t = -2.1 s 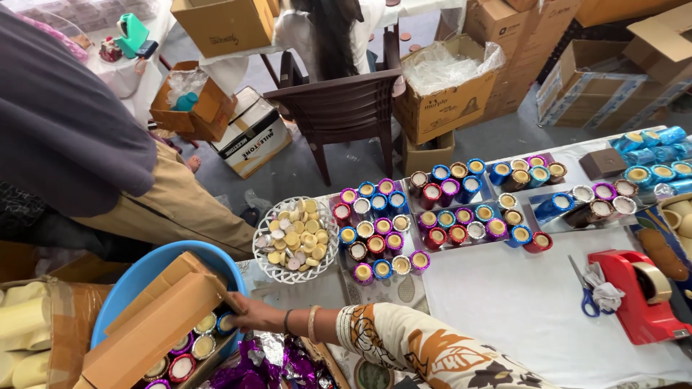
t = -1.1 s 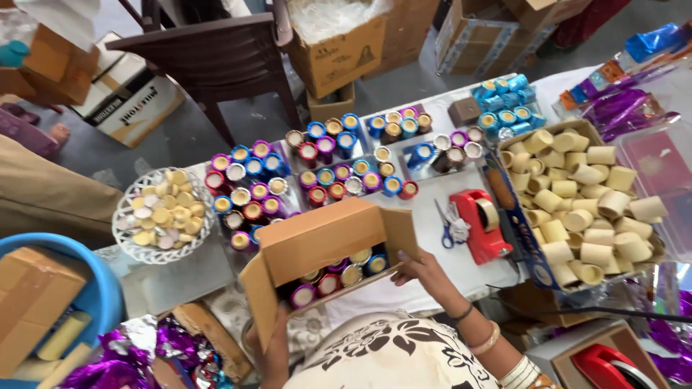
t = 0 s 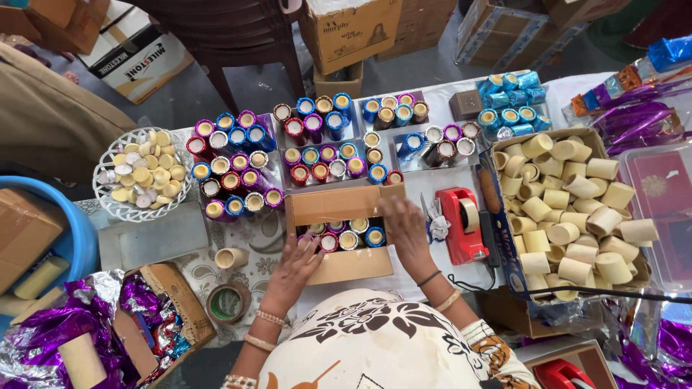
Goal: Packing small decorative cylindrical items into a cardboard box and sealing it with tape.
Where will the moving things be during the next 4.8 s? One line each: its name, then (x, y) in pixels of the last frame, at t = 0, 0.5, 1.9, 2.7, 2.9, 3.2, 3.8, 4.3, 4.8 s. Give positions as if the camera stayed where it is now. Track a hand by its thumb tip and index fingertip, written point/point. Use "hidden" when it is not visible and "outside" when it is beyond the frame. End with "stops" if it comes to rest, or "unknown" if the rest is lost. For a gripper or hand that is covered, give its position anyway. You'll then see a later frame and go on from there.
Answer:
left hand: (301, 264)/(322, 246) (313, 265)/(296, 231) (324, 248)/(310, 229) (311, 247)/(312, 233) (314, 246)/(314, 231) (313, 250)/(315, 228) (332, 261)/(313, 225) (334, 269)/(313, 224) (325, 252)/(313, 222)
right hand: (392, 229)/(387, 198) (388, 230)/(372, 209) (370, 195)/(365, 180) (366, 208)/(362, 197) (350, 237)/(347, 226) (333, 266)/(331, 259) (340, 253)/(341, 250) (336, 261)/(336, 256) (340, 232)/(339, 225)

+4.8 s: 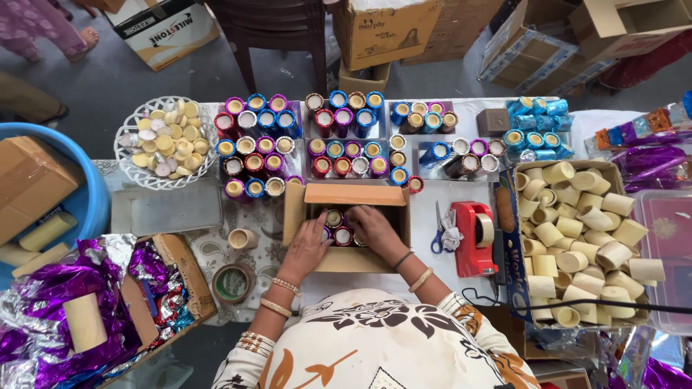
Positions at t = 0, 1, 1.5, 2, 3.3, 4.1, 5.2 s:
small open cardboard box: (349, 225) (351, 216) (353, 212) (356, 212) (350, 212) stops
purple foil-wrapped cylinder: (235, 188) (236, 192) (270, 196) (325, 195) (312, 203) stops
left hand: (331, 242)/(324, 210) (245, 198)/(229, 183) (279, 208)/(260, 184) (324, 209)/(323, 190) (273, 181)/(276, 175) (235, 175)/(217, 160) (270, 205)/(258, 176)
right hand: (350, 224)/(350, 217) (355, 196)/(354, 171) (359, 197)/(355, 167) (371, 200)/(363, 172) (373, 203)/(366, 180) (385, 193)/(373, 173) (392, 194)/(376, 171)

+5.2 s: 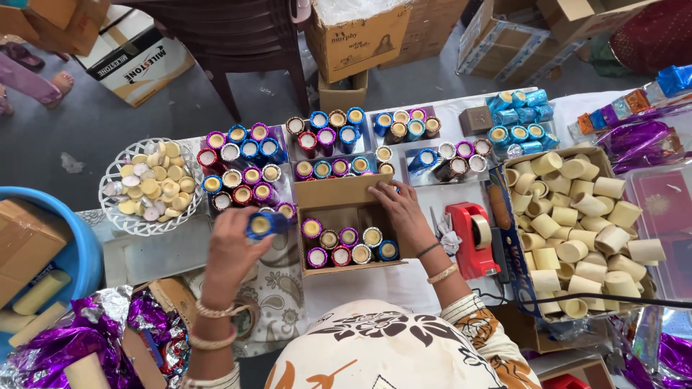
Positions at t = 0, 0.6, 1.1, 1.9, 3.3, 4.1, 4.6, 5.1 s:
blue foil-wrapped cylinder: (264, 224) (332, 216) (335, 221) (328, 220) stops
silver-rimmed brown foil cylinder: (270, 215) (270, 215) (270, 215) (271, 214) (355, 217) (347, 216) stops
purple foil-wrapped cylinder: (285, 212) (285, 212) (285, 212) (285, 212) (285, 212) (287, 213) (287, 213) (323, 196)
left hand: (272, 237)/(256, 211) (331, 229)/(330, 210) (324, 222)/(328, 215) (278, 226)/(268, 202) (350, 215)/(357, 209) (293, 205)/(298, 188) (286, 224)/(284, 202) (325, 211)/(319, 184)

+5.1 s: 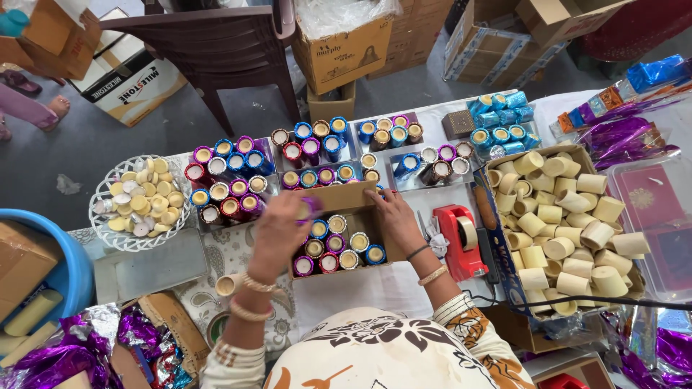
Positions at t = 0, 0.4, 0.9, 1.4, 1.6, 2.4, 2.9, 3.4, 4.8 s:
purple foil-wrapped cylinder: (308, 206) (361, 221) (356, 223) (349, 226) stops
blue foil-wrapped cylinder: (200, 198) (200, 198) (200, 198) (200, 198) (200, 198) (196, 198) (193, 197) (175, 190) (371, 221)
left hand: (311, 222)/(304, 195) (355, 225)/(366, 210) (355, 224)/(363, 218) (311, 243)/(315, 232) (289, 253)/(287, 240) (192, 202)/(205, 186) (190, 205)/(200, 187) (172, 203)/(174, 179) (367, 236)/(366, 210)
right hand: (382, 209)/(368, 189) (380, 210)/(368, 189) (382, 210)/(368, 188) (380, 214)/(369, 196) (378, 216)/(367, 196) (381, 221)/(369, 199) (380, 219)/(370, 200) (382, 219)/(372, 201) (387, 222)/(381, 208)

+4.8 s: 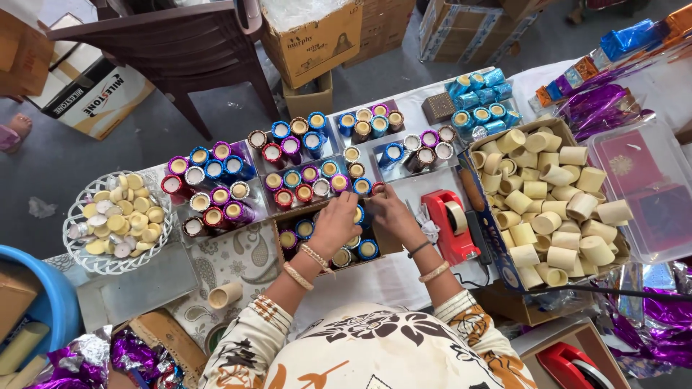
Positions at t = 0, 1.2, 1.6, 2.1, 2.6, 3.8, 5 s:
small open cardboard box: (332, 238) (330, 237) (328, 239) (325, 237) (326, 238) (332, 254) (339, 252)
blue foil-wrapped cylinder: (358, 215) (365, 219) (363, 225) (362, 234) (360, 242) stops
left hand: (357, 230)/(354, 204) (364, 236)/(364, 211) (325, 237)/(323, 217) (311, 241)/(315, 219) (282, 245)/(281, 219) (277, 273)/(273, 240) (284, 260)/(282, 238)
right hand: (377, 213)/(369, 200) (373, 230)/(365, 204) (364, 223)/(362, 223) (358, 228)/(357, 223) (373, 236)/(366, 221) (390, 217)/(390, 208) (350, 177)/(343, 164)

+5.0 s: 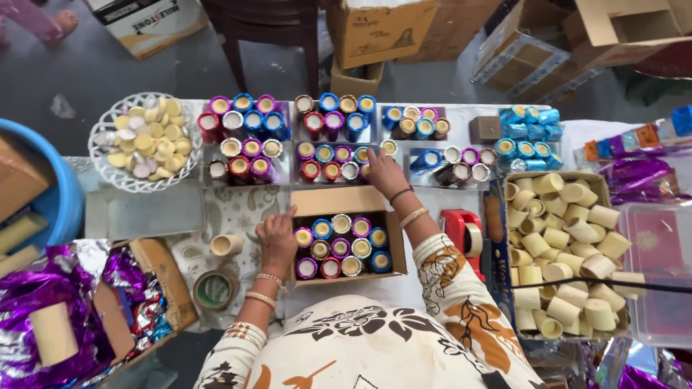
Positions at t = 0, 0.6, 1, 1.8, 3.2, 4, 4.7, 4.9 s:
left hand: (289, 230)/(293, 207) (307, 247)/(303, 215) (309, 254)/(309, 224) (303, 252)/(303, 222) (295, 231)/(308, 211) (315, 246)/(314, 228) (307, 249)/(321, 216) (309, 252)/(318, 218)
right hand: (375, 168)/(372, 154) (363, 172)/(370, 150) (402, 173)/(406, 163) (339, 245)/(331, 234) (311, 261)/(304, 239) (382, 224)/(380, 213) (364, 236)/(364, 223) (345, 246)/(328, 229)

